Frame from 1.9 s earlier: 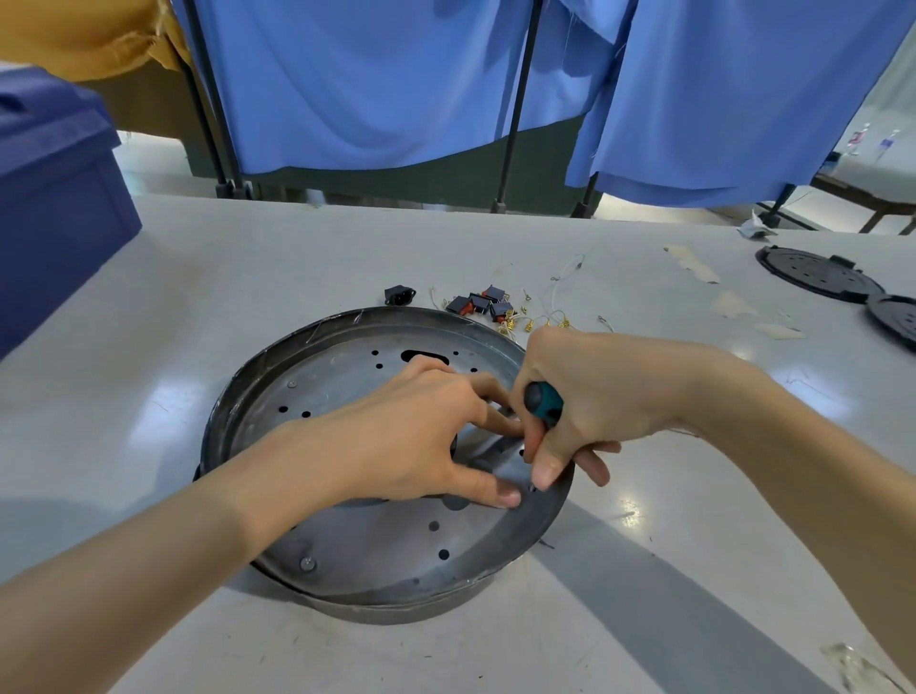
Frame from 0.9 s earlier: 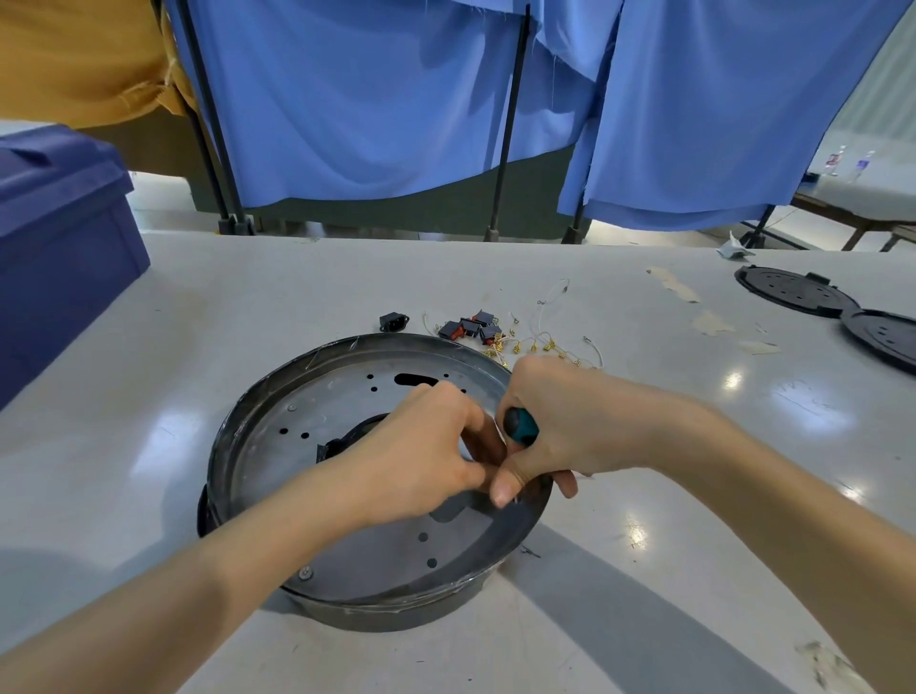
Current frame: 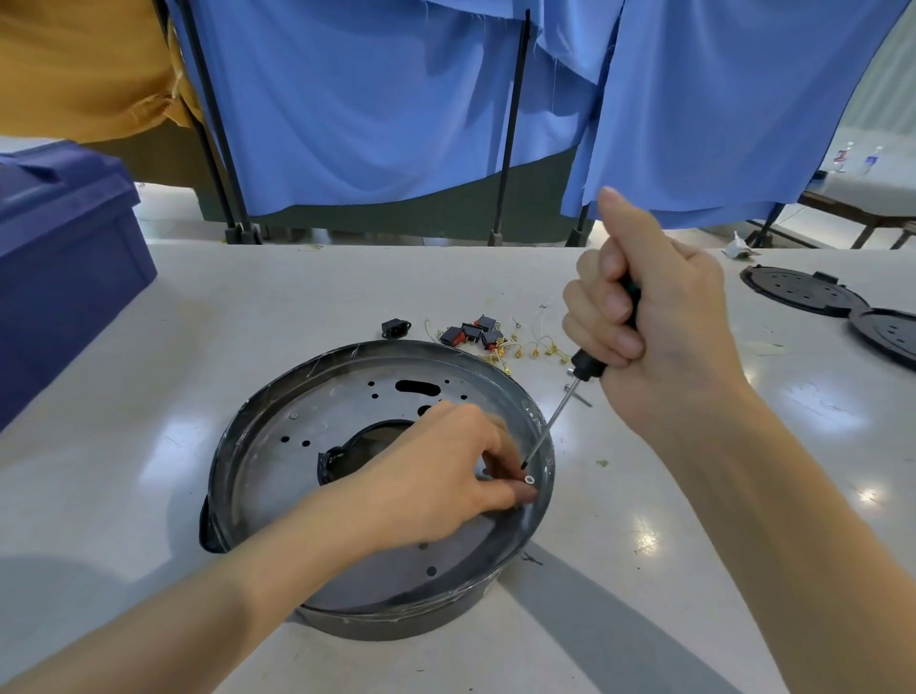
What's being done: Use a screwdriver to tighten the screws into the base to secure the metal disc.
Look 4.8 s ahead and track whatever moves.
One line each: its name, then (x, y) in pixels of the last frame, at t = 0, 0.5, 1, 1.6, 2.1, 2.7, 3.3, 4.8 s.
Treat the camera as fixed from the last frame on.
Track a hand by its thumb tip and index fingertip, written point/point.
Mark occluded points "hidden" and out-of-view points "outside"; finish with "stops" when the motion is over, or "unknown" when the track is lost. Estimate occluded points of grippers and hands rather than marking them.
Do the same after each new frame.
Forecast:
teal-handled screwdriver: (584, 368) (576, 390) (562, 403) (526, 393) (530, 397) (540, 406) (534, 407) (534, 401)
long silver screw: (530, 481) (522, 486) (522, 489) (520, 513) (522, 513) (521, 517) stops
left hand: (539, 489)/(526, 495) (536, 498)/(521, 501) (531, 505)/(523, 505) (562, 432)/(555, 442) (549, 426)/(560, 418) (561, 442)/(560, 403) (526, 420)/(557, 426) (549, 413)/(574, 425)
right hand: (602, 197)/(623, 279) (578, 237)/(602, 312) (547, 252)/(574, 338) (530, 284)/(478, 308) (524, 325)/(493, 306) (517, 365)/(516, 332) (504, 348)/(508, 320) (525, 336)/(524, 292)

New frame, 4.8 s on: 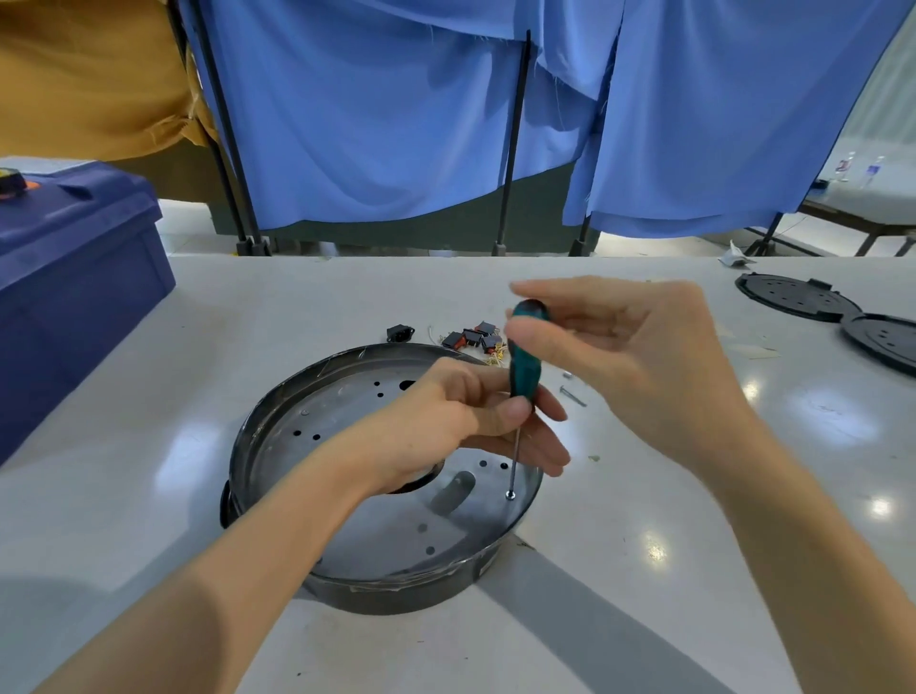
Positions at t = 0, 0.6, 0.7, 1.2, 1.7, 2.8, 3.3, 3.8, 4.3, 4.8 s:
teal-handled screwdriver: (522, 392) (536, 396) (536, 395) (519, 397) (517, 400) (532, 398) (521, 397) (520, 399) (533, 407) (538, 413)
left hand: (537, 404)/(561, 415) (539, 409)/(560, 418) (528, 411)/(557, 419) (506, 412)/(539, 404) (528, 418)/(551, 424) (540, 409)/(561, 418) (533, 410)/(547, 401) (524, 415)/(543, 393) (518, 411)/(554, 418) (499, 519)/(517, 461)
right hand: (512, 331)/(512, 294) (512, 310)/(532, 327) (516, 334)/(501, 300) (499, 351)/(481, 302) (488, 324)/(491, 306) (481, 312)/(530, 340) (498, 311)/(518, 335) (502, 340)/(501, 327) (473, 332)/(547, 347) (524, 435)/(529, 422)

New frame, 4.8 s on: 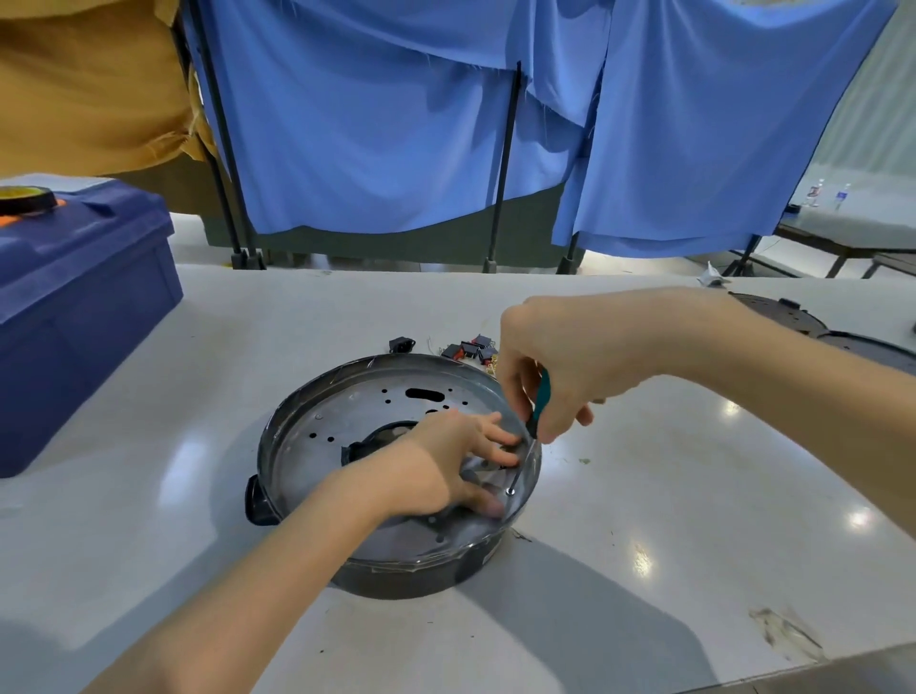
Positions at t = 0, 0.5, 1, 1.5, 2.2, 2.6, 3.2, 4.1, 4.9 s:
teal-handled screwdriver: (537, 415) (549, 419) (527, 404) (521, 407) (531, 403) (528, 405) (525, 406) (527, 409) (629, 358)
left hand: (500, 513)/(515, 462) (523, 494)/(524, 476) (502, 460)/(501, 463) (524, 462)/(515, 459) (537, 460)/(526, 456) (531, 461)/(522, 461) (531, 462)/(518, 461) (524, 456)/(519, 451) (523, 494)/(520, 458)
right hand: (525, 434)/(530, 422) (528, 409)/(551, 399) (505, 361)/(505, 359) (494, 327)/(538, 362) (518, 320)/(544, 345) (503, 335)/(506, 346) (497, 356)/(491, 345) (495, 316)/(522, 356) (647, 254)/(642, 311)

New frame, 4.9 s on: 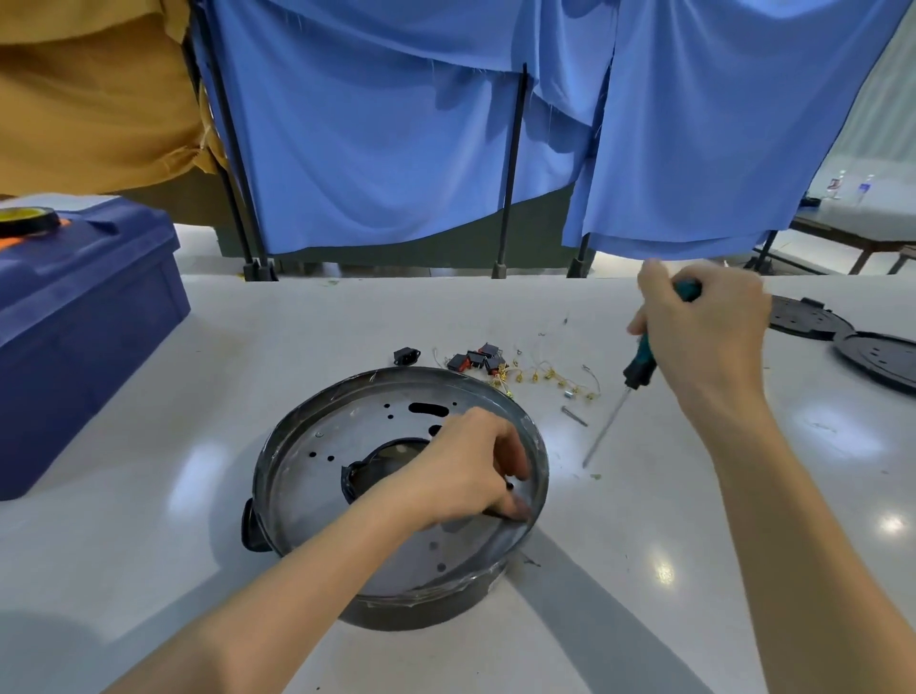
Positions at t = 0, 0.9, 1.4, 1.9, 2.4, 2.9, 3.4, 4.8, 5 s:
teal-handled screwdriver: (640, 371) (588, 429) (592, 466) (605, 378) (598, 398) (589, 423) (575, 464) (576, 403) (572, 403)
round black base with metal disc: (399, 495) (410, 509) (375, 501) (376, 497) (379, 495) (382, 497) (383, 499) (442, 377) (445, 377)
small metal nut: (568, 393) (568, 393) (568, 393) (568, 393) (560, 389) (521, 388) hidden (541, 300) (539, 300)
left hand: (530, 516)/(526, 477) (449, 389)/(441, 405) (440, 387)/(433, 391) (431, 379)/(446, 386) (429, 379)/(445, 389) (510, 389)/(469, 387) (538, 477)/(506, 478) (498, 261)/(483, 281) (500, 260)/(485, 277)
right hand: (656, 260)/(652, 321) (485, 402)/(507, 415) (499, 423)/(534, 459) (593, 397)/(590, 397) (568, 391)/(566, 390) (520, 391)/(529, 390) (513, 422)/(516, 424) (536, 324)/(530, 310) (530, 321)/(532, 314)

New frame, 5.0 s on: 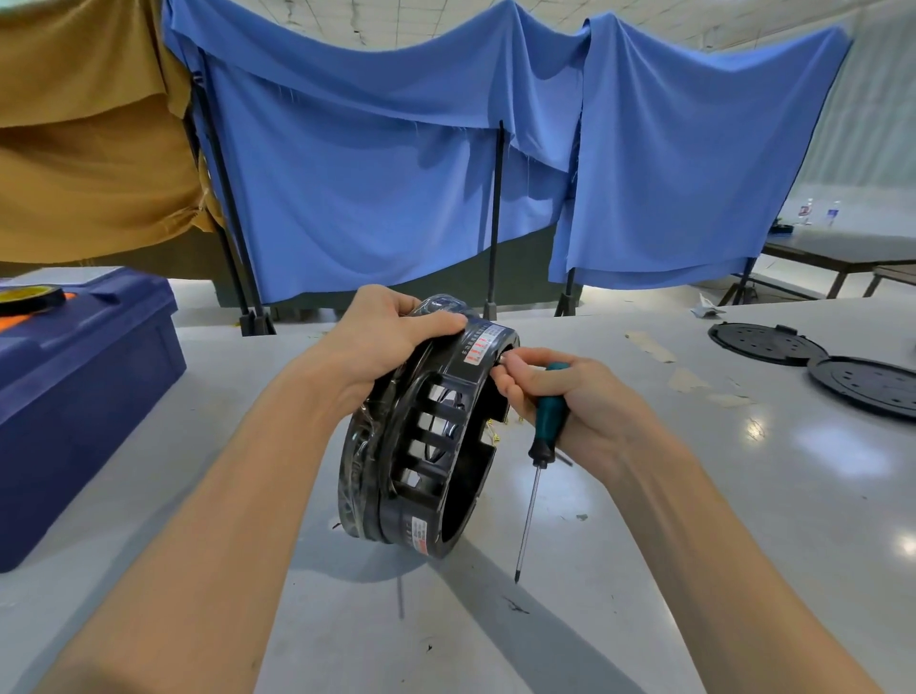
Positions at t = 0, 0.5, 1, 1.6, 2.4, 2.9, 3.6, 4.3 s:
teal-handled screwdriver: (542, 449) (527, 441) (517, 435) (521, 448) (537, 491) (538, 532) (531, 536) (548, 511)
round black base with metal disc: (424, 429) (426, 425) (428, 422) (446, 426) (383, 430) (368, 469) (373, 484) (377, 486)
left hand: (469, 319)/(457, 334) (467, 316)/(452, 330) (467, 313)/(452, 325) (481, 315)/(467, 329) (470, 360)/(463, 360) (454, 442)/(470, 445) (473, 443)/(471, 473) (469, 439)/(470, 472)
right hand: (499, 373)/(500, 368) (498, 351)/(500, 359) (491, 350)/(491, 357) (504, 355)/(499, 362) (500, 420)/(498, 417) (485, 481)/(491, 485) (486, 493)/(483, 490) (507, 465)/(511, 463)

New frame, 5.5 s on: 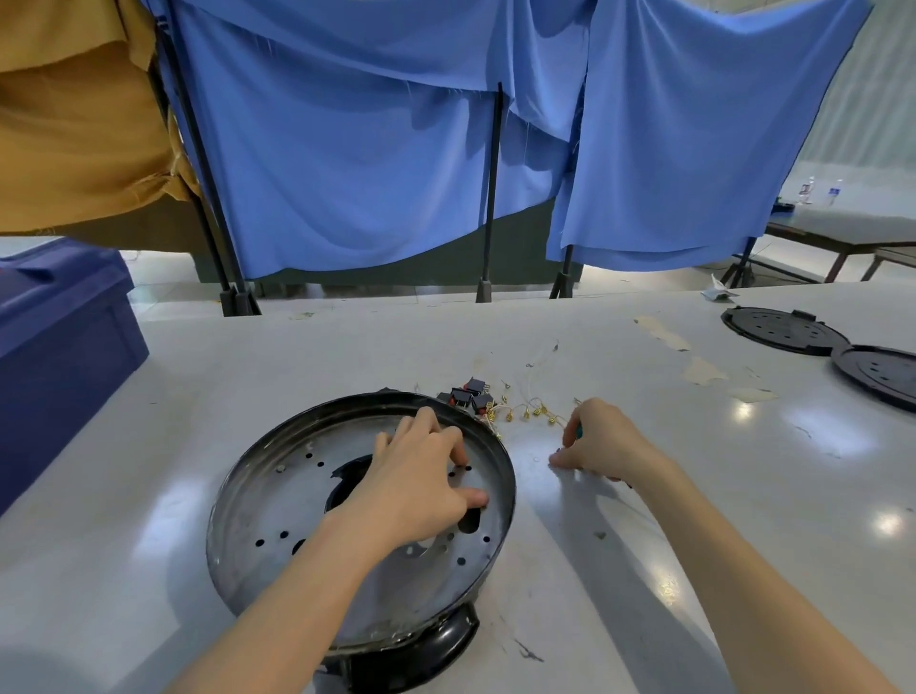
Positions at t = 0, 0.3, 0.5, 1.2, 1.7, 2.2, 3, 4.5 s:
teal-handled screwdriver: (566, 444) (565, 428) (584, 460) (518, 416) (505, 428) (505, 429) (506, 429) (572, 418)
long silver screw: (555, 462) (525, 443) (499, 427) (483, 487) (480, 530) (484, 536) hidden (486, 537)
left hand: (491, 486)/(465, 460) (492, 485)/(466, 458) (496, 474)/(481, 449) (472, 471)/(458, 501) (480, 506)/(441, 527) (482, 495)/(465, 515) (505, 525)/(509, 511) (491, 545)/(490, 530)
right hand: (556, 459)/(577, 457) (544, 439)/(559, 453) (502, 421)/(505, 426) (467, 428)/(481, 414) (477, 437)/(473, 427) (479, 437)/(473, 432) (475, 437)/(471, 428) (601, 283)/(592, 340)

